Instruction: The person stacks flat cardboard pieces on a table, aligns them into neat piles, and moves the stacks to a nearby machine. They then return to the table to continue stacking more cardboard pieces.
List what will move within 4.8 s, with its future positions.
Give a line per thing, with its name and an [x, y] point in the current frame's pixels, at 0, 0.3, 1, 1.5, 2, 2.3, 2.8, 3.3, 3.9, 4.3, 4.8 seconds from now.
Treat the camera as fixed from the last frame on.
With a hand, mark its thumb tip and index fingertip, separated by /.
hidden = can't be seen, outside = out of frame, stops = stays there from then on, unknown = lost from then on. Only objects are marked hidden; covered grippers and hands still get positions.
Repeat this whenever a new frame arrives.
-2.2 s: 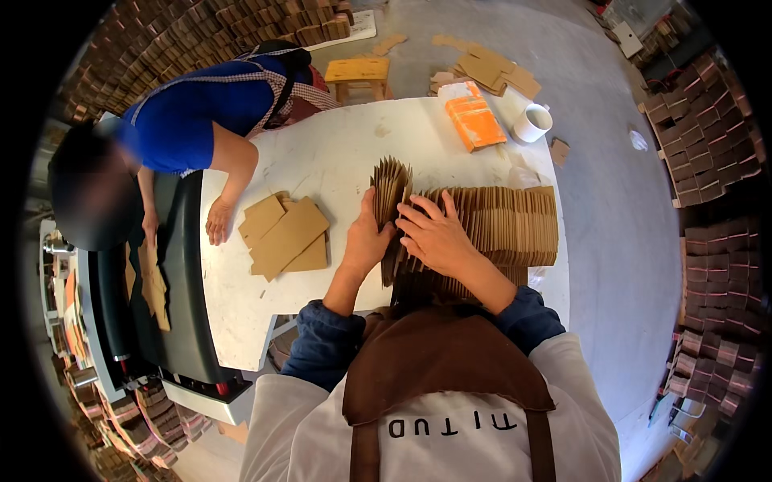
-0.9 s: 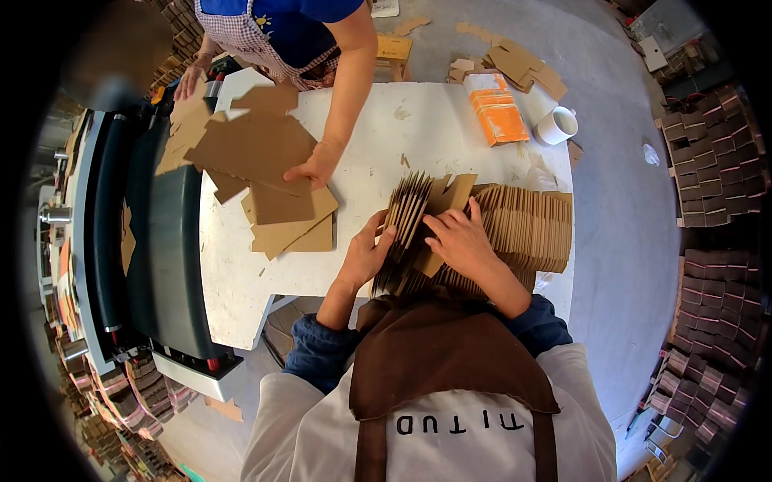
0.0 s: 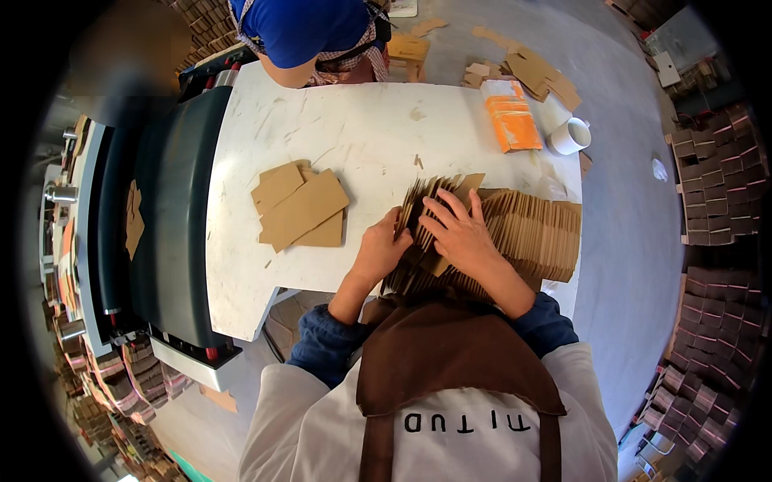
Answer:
thick stack of folded cardboard blanks: [497, 241] [496, 241] [492, 237] [479, 235] [457, 233] [469, 239] [487, 238] [446, 253] [450, 242] [421, 224] [452, 235]
small bunch of flat cardboard blanks: [408, 223] [407, 220] [354, 156] [349, 152] stops
left hand: [406, 232]/[401, 209] [404, 230]/[397, 211] [326, 138]/[309, 121] [406, 281]/[402, 214] [411, 270]/[418, 221] [421, 276]/[420, 217] [443, 240]/[433, 201] [407, 217]/[408, 230] [413, 219]/[408, 219] [404, 201]/[362, 179] [481, 200]/[431, 199]
right hand: [441, 241]/[425, 218] [443, 243]/[433, 221] [449, 241]/[443, 224] [552, 243]/[551, 234] [525, 252]/[519, 235] [537, 250]/[517, 242] [553, 231]/[542, 218] [510, 210]/[503, 229] [505, 214]/[495, 226] [493, 193]/[459, 195] [493, 207]/[475, 215]

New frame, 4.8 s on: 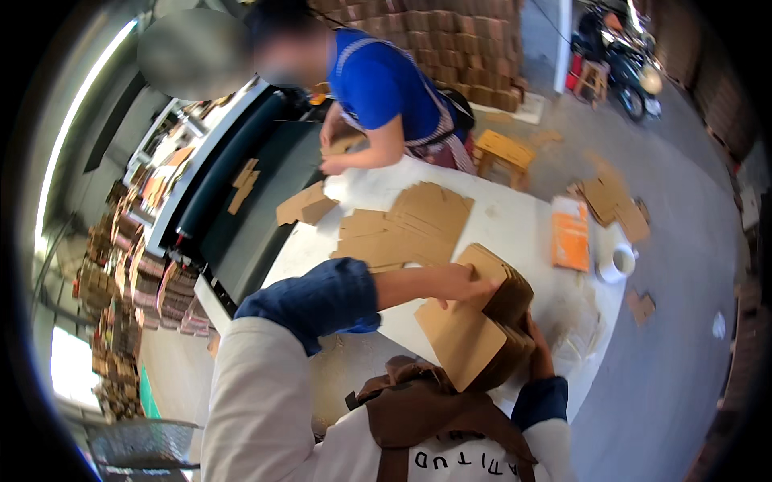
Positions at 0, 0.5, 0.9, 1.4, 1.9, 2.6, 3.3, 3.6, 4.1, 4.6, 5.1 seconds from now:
thick stack of folded cardboard blanks: [478, 317] [504, 331] [495, 315] [484, 291] [491, 295] [491, 289] [514, 313] [519, 322] [501, 323] [483, 339] [483, 337]
left hand: [496, 284]/[466, 275] [487, 333]/[488, 284] [501, 333]/[502, 286] [479, 330]/[487, 309] [479, 330]/[489, 317] [482, 335]/[495, 311] [488, 320]/[498, 305] [503, 334]/[524, 303] [506, 355]/[514, 322] [480, 392]/[477, 339] [467, 395]/[470, 337]
right hand: [529, 312]/[512, 315] [539, 311]/[534, 323] [567, 136]/[559, 139] [556, 183]/[547, 181] [573, 216]/[564, 205] [551, 198]/[541, 192] [551, 184]/[539, 179] [547, 251]/[540, 262] [539, 280]/[526, 281] [531, 309]/[520, 311] [535, 322]/[528, 318]

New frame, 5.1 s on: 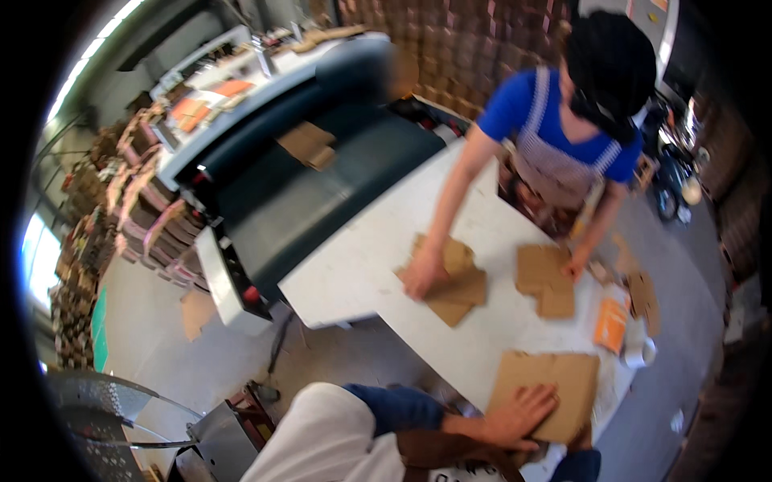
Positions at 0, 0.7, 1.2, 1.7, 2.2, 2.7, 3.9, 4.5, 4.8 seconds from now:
thick stack of folded cardboard blanks: [545, 395] [537, 375] [538, 370] [536, 378] [539, 362] [525, 368] [385, 344] [241, 441] [227, 472]
left hand: [531, 445]/[554, 397] [495, 389]/[508, 339] [488, 396]/[503, 344] [507, 363]/[504, 339] [512, 358]/[508, 351] [483, 368]/[486, 349] [364, 399]/[323, 350] [279, 472]/[248, 473] outside
right hand: [582, 389]/[573, 383] [574, 386]/[574, 386] [568, 388]/[568, 386] [553, 407]/[557, 402] [546, 399]/[557, 393] [555, 401]/[552, 388] [450, 318]/[439, 316] [230, 408]/[232, 401] [196, 436]/[203, 433]

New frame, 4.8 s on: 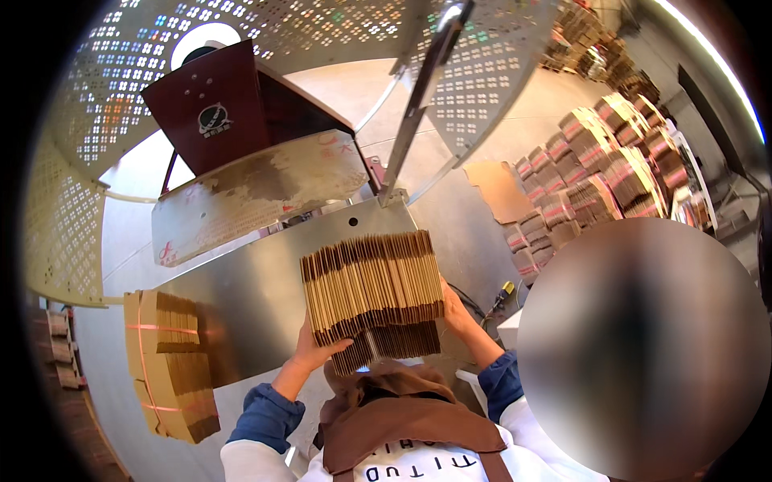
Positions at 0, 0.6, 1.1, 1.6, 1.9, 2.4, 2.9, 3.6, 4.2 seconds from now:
thick stack of folded cardboard blanks: [373, 298] [361, 236] [361, 243] [364, 240] [365, 240] [349, 210] [349, 204] [352, 197] [352, 195]
left hand: [352, 344]/[334, 303] [344, 275]/[319, 253] [349, 275]/[334, 268] [348, 274]/[331, 261] [348, 274]/[333, 261] [333, 243]/[320, 232] [336, 238]/[317, 227] [335, 231]/[309, 216] [335, 228]/[310, 213]
right hand: [442, 283]/[430, 270] [412, 220]/[403, 228] [391, 270]/[408, 261] [394, 266]/[411, 247] [397, 267]/[410, 254] [382, 241]/[393, 226] [381, 234]/[393, 221] stops

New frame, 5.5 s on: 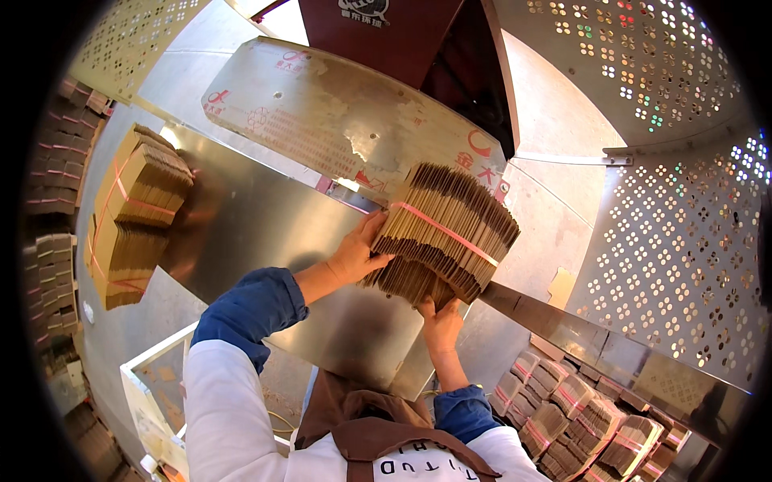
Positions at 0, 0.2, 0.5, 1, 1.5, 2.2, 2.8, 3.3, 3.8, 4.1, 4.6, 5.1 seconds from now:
thick stack of folded cardboard blanks: [444, 236] [444, 236] [443, 239] [381, 306] [383, 321] [392, 327] [357, 332] [357, 331] [359, 298] [353, 291] [344, 286] [354, 289]
left hand: [391, 257]/[385, 213] [392, 256]/[386, 213] [391, 256]/[385, 212] [333, 345]/[319, 292] [365, 311]/[345, 265] [331, 356]/[313, 252] [327, 314]/[321, 281] [329, 318]/[319, 281] [316, 359]/[281, 280] [309, 343]/[282, 279] [306, 308]/[280, 270] [303, 313]/[284, 277]
right hand: [426, 298]/[454, 292] [425, 298]/[452, 293] [426, 299]/[453, 292] [423, 363]/[433, 357] [387, 296]/[418, 260] [494, 323]/[456, 320] [404, 318]/[412, 296] [391, 318]/[401, 290] [436, 328]/[433, 290] [403, 314]/[417, 281] [382, 320]/[404, 283] [395, 321]/[411, 295]

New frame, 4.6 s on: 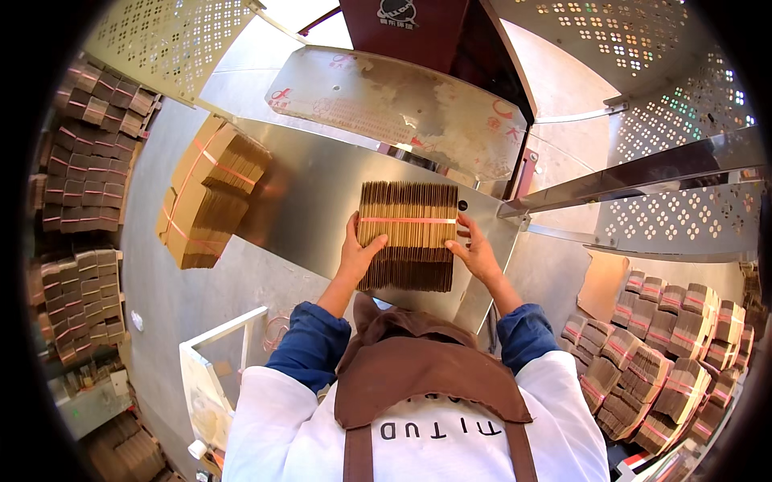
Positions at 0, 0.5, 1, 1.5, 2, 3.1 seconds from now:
thick stack of folded cardboard blanks: [408, 235] [418, 234] [433, 234] [430, 234] [450, 225] [297, 212]
left hand: [383, 236]/[357, 213] [380, 240]/[362, 216] [388, 245]/[369, 226] [356, 235]/[355, 231] [401, 244]/[397, 237] unknown
right hand: [446, 244]/[460, 214] [457, 245]/[467, 223] [466, 250]/[478, 236] [479, 225]/[488, 217] [509, 210]/[502, 213] [397, 212]/[399, 202]

